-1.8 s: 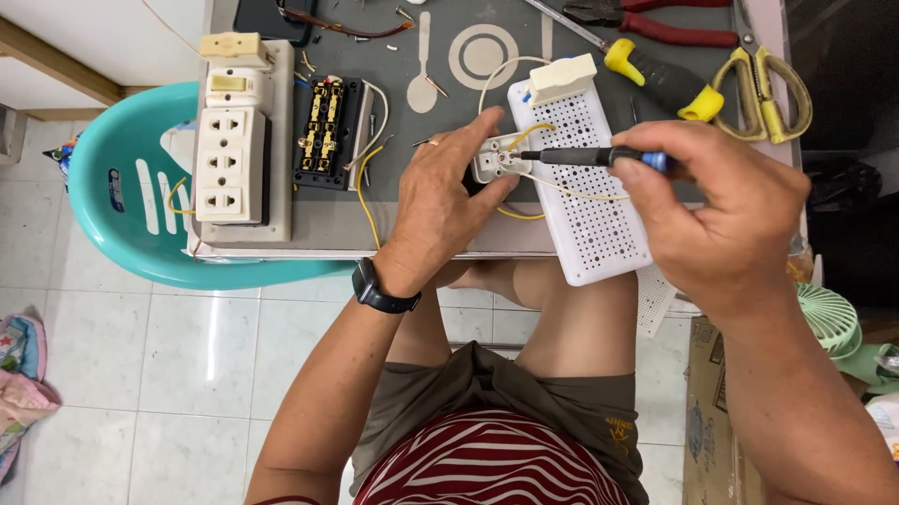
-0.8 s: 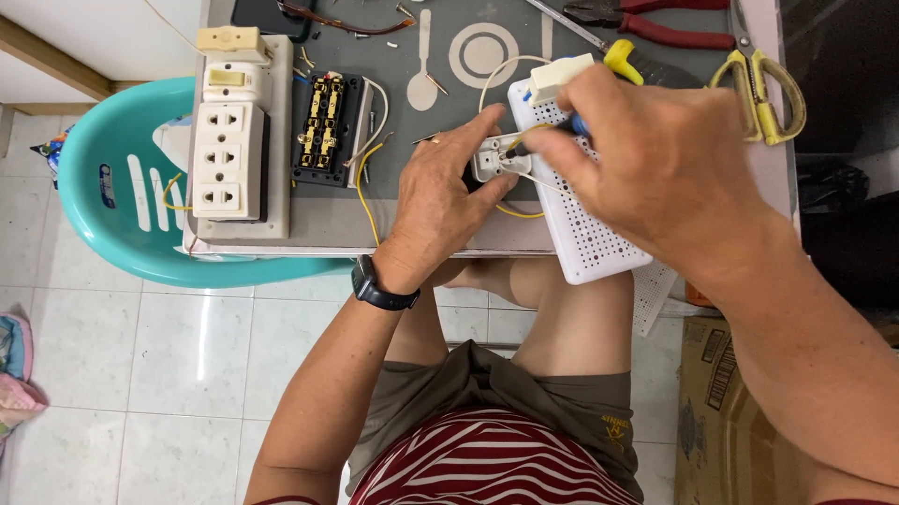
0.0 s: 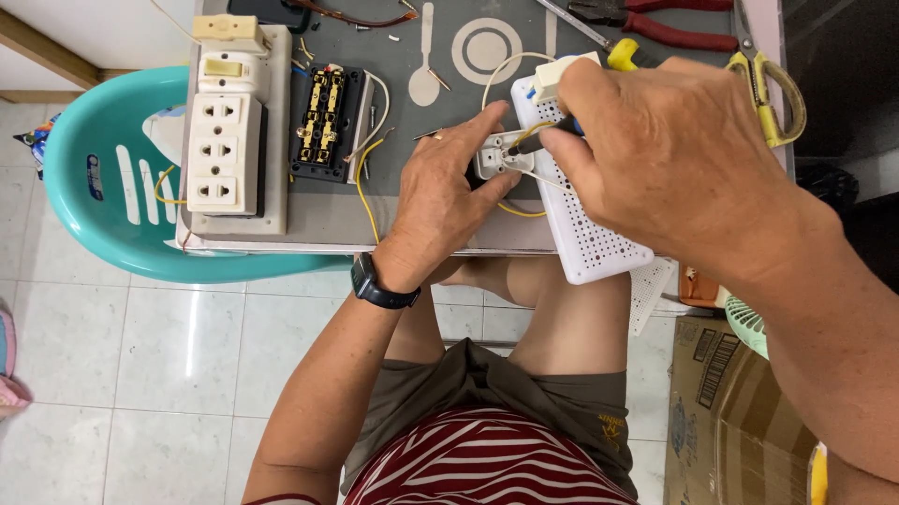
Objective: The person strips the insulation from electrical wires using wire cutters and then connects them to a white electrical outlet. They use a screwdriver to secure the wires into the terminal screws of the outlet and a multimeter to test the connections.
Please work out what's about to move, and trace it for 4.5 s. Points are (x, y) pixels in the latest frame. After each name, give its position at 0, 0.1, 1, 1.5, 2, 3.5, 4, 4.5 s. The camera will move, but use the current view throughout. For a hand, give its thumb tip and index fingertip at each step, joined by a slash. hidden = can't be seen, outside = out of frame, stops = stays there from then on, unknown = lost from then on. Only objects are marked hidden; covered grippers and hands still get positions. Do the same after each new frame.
right hand: (545, 131)/(601, 119) (536, 126)/(619, 125) (555, 123)/(587, 97) (551, 140)/(578, 101) (549, 142)/(577, 112) (565, 137)/(582, 109) (556, 145)/(582, 113) (543, 132)/(594, 94)

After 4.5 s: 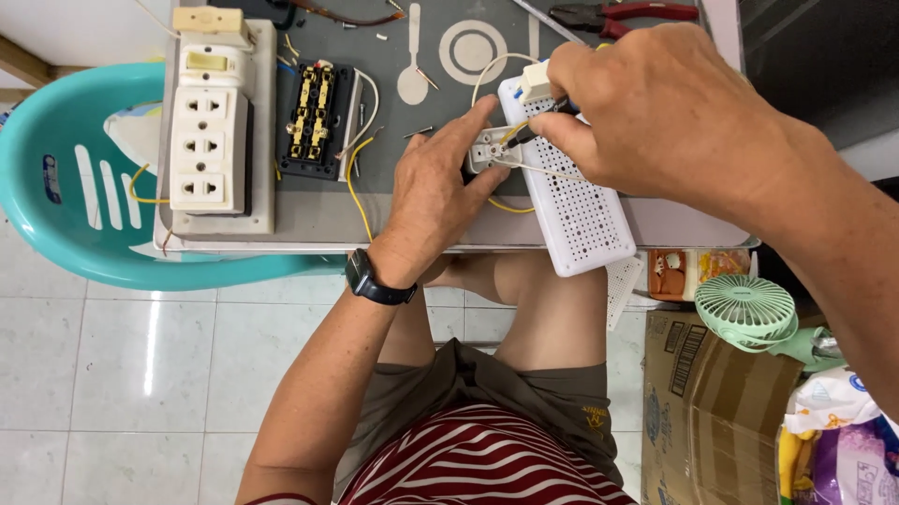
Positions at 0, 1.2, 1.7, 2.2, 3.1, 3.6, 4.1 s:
black precision screwdriver with blue cap: (539, 123) (673, 136) hidden hidden hidden hidden (702, 166)
white switch with green rocker: (493, 150) (502, 131) (518, 106) (513, 106) (499, 136) (501, 136) hidden
white wire with stripped end: (559, 173) (615, 128) (609, 77) (606, 59) (595, 71) (598, 74) hidden
left hand: (501, 171)/(491, 100) (519, 151)/(498, 91) (531, 55)/(504, 102) (521, 59)/(486, 111) (518, 115)/(479, 138) (520, 122)/(484, 134) (564, 110)/(578, 112)
right hand: (538, 127)/(587, 90) (659, 166)/(679, 137) (624, 92)/(626, 112) (609, 74)/(604, 100) (589, 71)/(598, 95) (583, 72)/(584, 83) (609, 136)/(620, 103)

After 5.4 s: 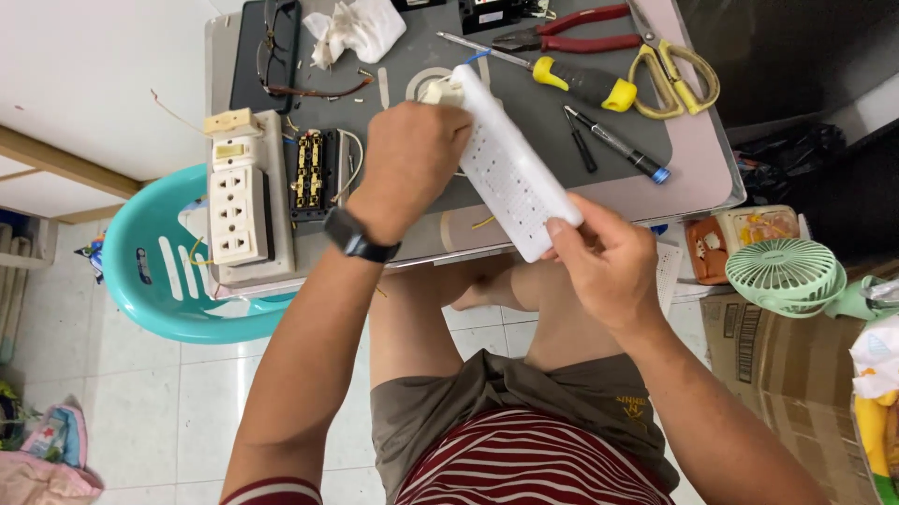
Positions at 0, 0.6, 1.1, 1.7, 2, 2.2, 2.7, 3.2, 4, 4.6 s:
white switch with green rocker: hidden (423, 170) (432, 162) (443, 151) (452, 141) (455, 136) (470, 136) (473, 148) (486, 156) (481, 153)
white perforated mounting board: (511, 164) (514, 162) (514, 160) (514, 164) (522, 158) (522, 157) (511, 158) (503, 179) (503, 201) (499, 202)
left hand: (457, 132)/(459, 135) (441, 189)/(431, 150) (431, 158)/(454, 143) (450, 164)/(405, 117) (477, 155)/(423, 103) (478, 159)/(428, 96) (489, 164)/(447, 105) (491, 179)/(461, 122) (492, 192)/(482, 130) (478, 185)/(457, 133)
right hand: (556, 221)/(557, 200) (532, 202)/(541, 172) (537, 212)/(545, 183) (545, 200)/(548, 179) (543, 205)/(548, 179) (541, 210)/(544, 182) (535, 220)/(538, 190) (537, 225)/(530, 201) (532, 196)/(556, 181) (484, 162)/(475, 126)

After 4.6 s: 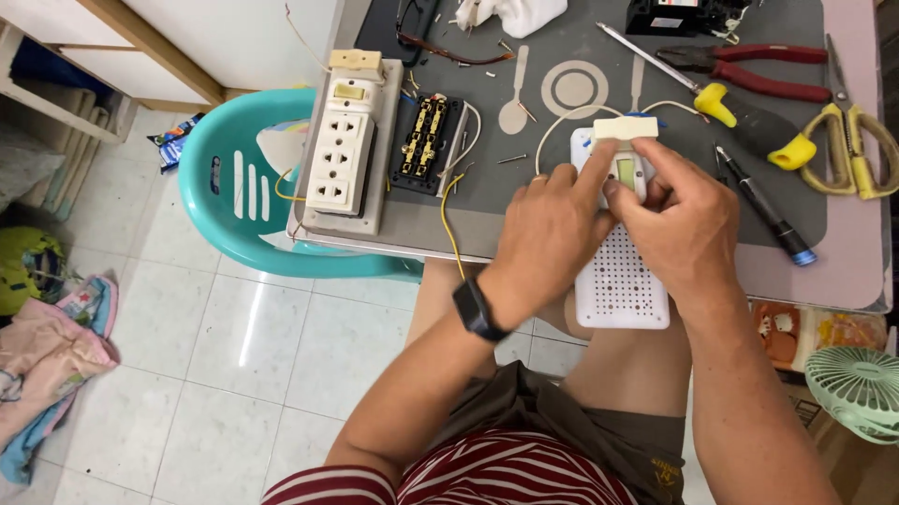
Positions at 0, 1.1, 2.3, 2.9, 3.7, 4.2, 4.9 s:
black socket base with brass contacts: (426, 142) (426, 142) (426, 142) (426, 142) (439, 128) (420, 92) (613, 271)
left hand: (607, 206)/(608, 145) (614, 225)/(601, 183) (627, 216)/(628, 151) (612, 217)/(621, 151) (439, 126)/(416, 121) (439, 82)/(422, 53) (640, 261)/(602, 181)
right hand: (624, 185)/(632, 144) (628, 170)/(635, 150) (690, 162)/(653, 161) (657, 169)/(653, 148) (634, 187)/(641, 160) stops

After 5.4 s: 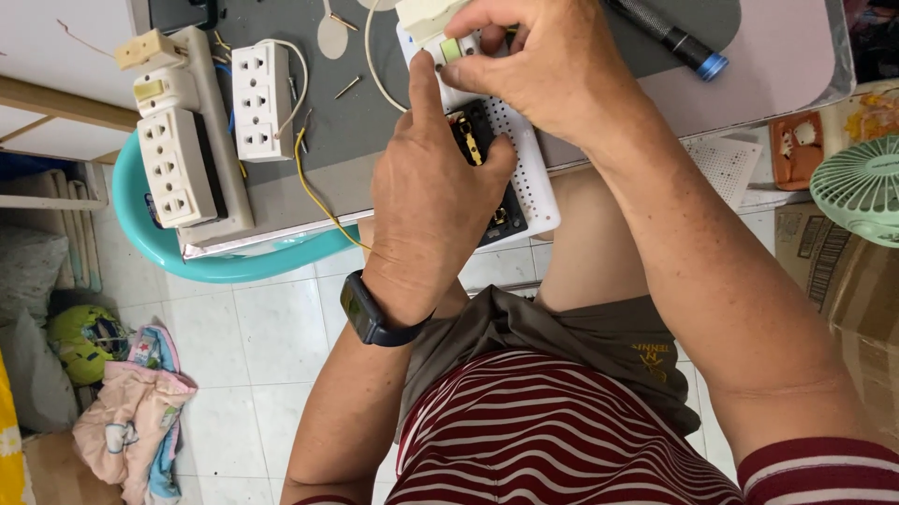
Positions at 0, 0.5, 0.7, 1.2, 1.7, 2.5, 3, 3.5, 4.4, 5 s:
white switch with green rocker: (454, 60) (450, 60) (450, 59) (443, 57) (446, 57) (446, 38) (441, 40) (444, 45) stops
black socket base with brass contacts: (483, 171) (473, 173) (464, 170) (433, 185) (251, 73) (238, 102) (238, 102) (238, 102) (233, 80) (474, 151)
left hand: (498, 140)/(416, 55) (490, 145)/(423, 60) (482, 146)/(413, 63) (453, 163)/(389, 82) (258, 71)/(227, 60) (448, 84)/(419, 43) (439, 86)/(414, 47) (439, 104)/(419, 51) (250, 98)/(214, 86) (493, 176)/(433, 77)
right hand: (449, 70)/(450, 40) (444, 72)/(444, 40) (444, 71)/(442, 34) (447, 65)/(435, 27) (451, 64)/(442, 26) (444, 52)/(453, 0) (447, 77)/(439, 0) (452, 63)/(438, 6) (450, 64)/(436, 12) (451, 61)/(441, 14)

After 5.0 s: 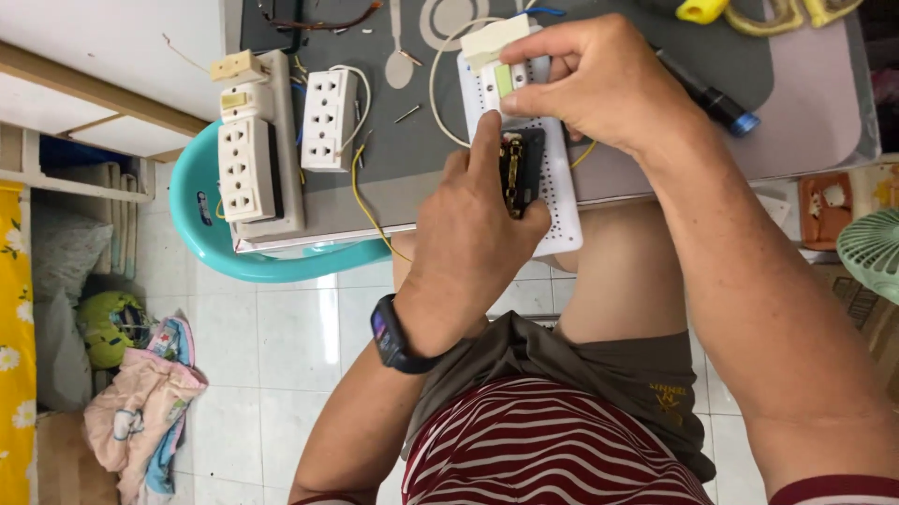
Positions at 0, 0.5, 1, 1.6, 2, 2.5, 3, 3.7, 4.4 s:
black socket base with brass contacts: (517, 180) (516, 180) (518, 181) (529, 181) (534, 182) (325, 100) (325, 73) stops
left hand: (532, 203)/(488, 112) (540, 203)/(480, 135) (555, 200)/(472, 126) (575, 205)/(471, 123) (564, 203)/(469, 116) (341, 120)/(269, 60) (496, 136)/(460, 13) (500, 118)/(496, 52) (482, 109)/(495, 101)
right hand: (506, 100)/(501, 60) (512, 105)/(504, 67) (509, 102)/(501, 62) (497, 104)/(493, 62) (497, 107)/(489, 65) (506, 110)/(497, 65) (497, 103)/(501, 50) (570, 46)/outside (393, 57)/(391, 54)

